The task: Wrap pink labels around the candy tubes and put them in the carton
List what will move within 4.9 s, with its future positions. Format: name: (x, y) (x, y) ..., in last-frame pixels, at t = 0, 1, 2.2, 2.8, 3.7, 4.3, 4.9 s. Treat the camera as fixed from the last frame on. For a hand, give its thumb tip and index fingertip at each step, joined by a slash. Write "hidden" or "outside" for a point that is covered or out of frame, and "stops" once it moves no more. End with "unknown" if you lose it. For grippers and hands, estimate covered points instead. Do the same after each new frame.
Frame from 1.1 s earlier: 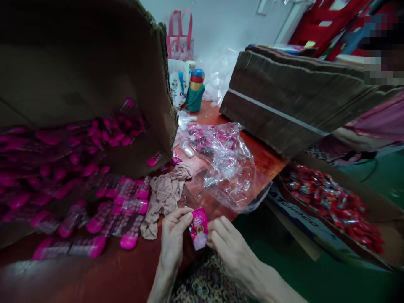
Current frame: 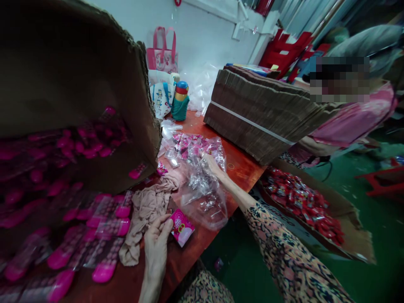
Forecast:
stack of pink labels: (182, 227) (180, 223) (179, 219) (179, 218) (179, 217) (179, 217) (175, 219)
left hand: (172, 219)/(171, 214) (172, 219)/(171, 213) (169, 222)/(171, 222) (166, 225)/(173, 224) (169, 225)/(174, 231) (169, 224)/(175, 230) (169, 225)/(172, 227)

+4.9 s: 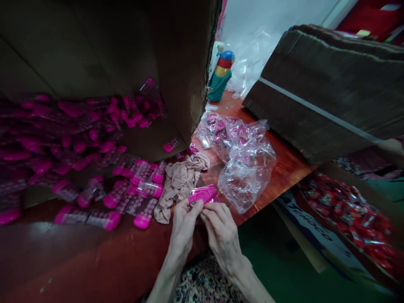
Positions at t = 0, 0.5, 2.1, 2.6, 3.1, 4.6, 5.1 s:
small bunch of pink labels: hidden (184, 232) hidden (128, 232) hidden (64, 302) outside
left hand: (204, 199)/(205, 201) (189, 217)/(190, 216) (156, 212)/(155, 202) (135, 204)/(141, 206) unknown
right hand: (207, 215)/(200, 212) (190, 211)/(184, 212) (136, 215)/(138, 225) (136, 205)/(143, 222) (128, 215)/(135, 226) (103, 252)/(105, 243) (105, 268)/(104, 256)

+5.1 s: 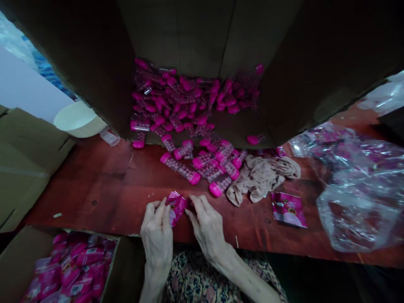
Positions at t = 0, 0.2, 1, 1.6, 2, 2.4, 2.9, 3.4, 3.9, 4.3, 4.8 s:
small bunch of pink labels: (176, 207) (173, 208) (190, 193) stops
pink label sleeve: hidden hidden (178, 203) (184, 207) (181, 204) (186, 206) (179, 196) (180, 188) (188, 185) (191, 183) (191, 184)
candy tube with pink cap: (229, 167) (229, 167) (229, 167) (229, 167) (229, 167) (229, 167) (229, 167) (233, 167) (220, 196) (221, 198) (219, 194)
left hand: (170, 207)/(173, 201) (164, 208)/(169, 206) (177, 201)/(177, 201) (188, 202)/(184, 203) (185, 196)/(182, 197) (187, 199)/(185, 198) (178, 188)/(175, 188) (172, 179)/(171, 180) (180, 179)/(183, 175) (184, 179)/(186, 175) (184, 181)/(186, 177)
right hand: (190, 208)/(188, 199) (177, 224)/(187, 203) (186, 210)/(187, 205) (190, 212)/(191, 226) (187, 213)/(188, 211) (198, 203)/(194, 213) (231, 169)/(229, 160) (227, 170)/(237, 153) (218, 199)/(232, 184) (216, 207)/(234, 190) (221, 201)/(232, 181)

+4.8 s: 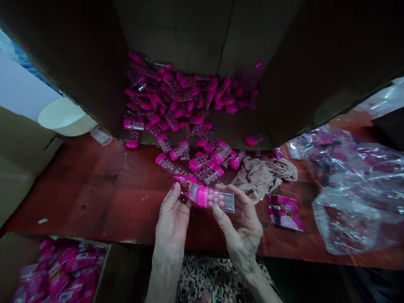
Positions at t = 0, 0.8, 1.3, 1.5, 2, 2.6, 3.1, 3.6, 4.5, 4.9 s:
pink label sleeve: (187, 188) (183, 183) (185, 181) (189, 182) (191, 182) (190, 186) (189, 187) (193, 188) (196, 189) (196, 195)
candy tube with pink cap: (215, 199) (211, 195) (211, 196) (211, 198) (206, 196) (207, 203) (206, 200) (206, 204) (200, 197) (199, 200)
left hand: (179, 184)/(181, 180) (194, 188)/(189, 181) (198, 191)/(190, 177) (201, 192)/(194, 181) (200, 193)/(201, 188) (200, 195)/(202, 195) (200, 198)/(203, 199) (203, 198)/(205, 199) (200, 198)/(202, 203) (202, 205)/(203, 214)
right hand: (217, 206)/(229, 186) (212, 202)/(221, 187) (209, 204)/(221, 195) (209, 206)/(222, 198) (205, 207)/(218, 201) (203, 215)/(217, 207) (205, 211)/(218, 205) (202, 213)/(215, 207) (201, 213)/(206, 200) (199, 215)/(202, 196)

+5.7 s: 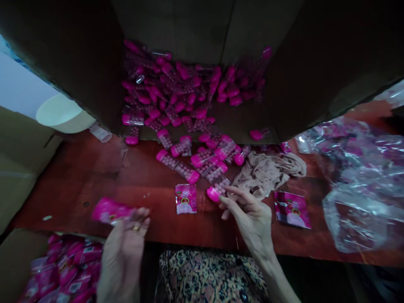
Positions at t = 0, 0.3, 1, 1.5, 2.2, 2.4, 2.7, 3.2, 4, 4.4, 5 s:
pink label sleeve: (112, 212) (45, 277) hidden hidden hidden hidden hidden hidden hidden hidden hidden
pink label sleeve: hidden hidden hidden hidden (176, 202) (178, 202) (182, 200) (172, 203) (177, 189) (179, 188) (185, 186)
candy tube with pink cap: (114, 213) (45, 278) hidden hidden hidden hidden hidden hidden hidden hidden hidden
candy tube with pink cap: (218, 189) (218, 189) (218, 189) (218, 189) (218, 189) (218, 189) (218, 189) (218, 190) (200, 215) (203, 212) (208, 208)
left hand: (118, 218)/(131, 218) (53, 282)/(82, 255) (167, 207)/(169, 201) (168, 208)/(170, 202) (178, 203)/(175, 197) (181, 205)/(178, 201) (181, 203)/(181, 198) (171, 197)/(167, 194) (173, 184)/(176, 183) (175, 181)/(180, 183) (182, 181)/(185, 182)
right hand: (222, 197)/(223, 188) (224, 194)/(222, 187) (187, 197)/(186, 200) (185, 198)/(183, 196) (180, 212)/(182, 209) (185, 210)/(184, 223) (192, 208)/(192, 223) (231, 196)/(216, 182) (204, 213)/(200, 225) (207, 209)/(200, 220) (210, 205)/(205, 213)

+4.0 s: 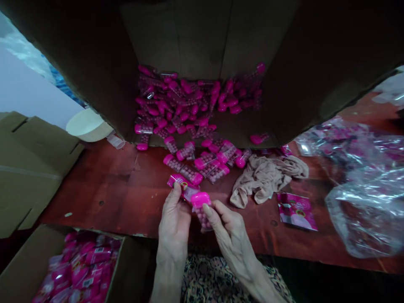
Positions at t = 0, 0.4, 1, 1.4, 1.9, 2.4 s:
pink label sleeve: (182, 187) (184, 186) (190, 184) (196, 180) (203, 181) (207, 186)
candy tube with pink cap: (203, 210) (205, 207) (211, 204) (209, 205) (212, 203) (214, 202)
left hand: (179, 183)/(181, 181) (181, 179)/(185, 181) (186, 180)/(190, 181) (195, 181)/(196, 183) (208, 187)/(207, 182) (212, 192)/(214, 188)
right hand: (206, 207)/(203, 220) (209, 203)/(204, 215) (212, 200)/(208, 209) (211, 199)/(207, 211) (215, 199)/(213, 211) (217, 201)/(212, 210)

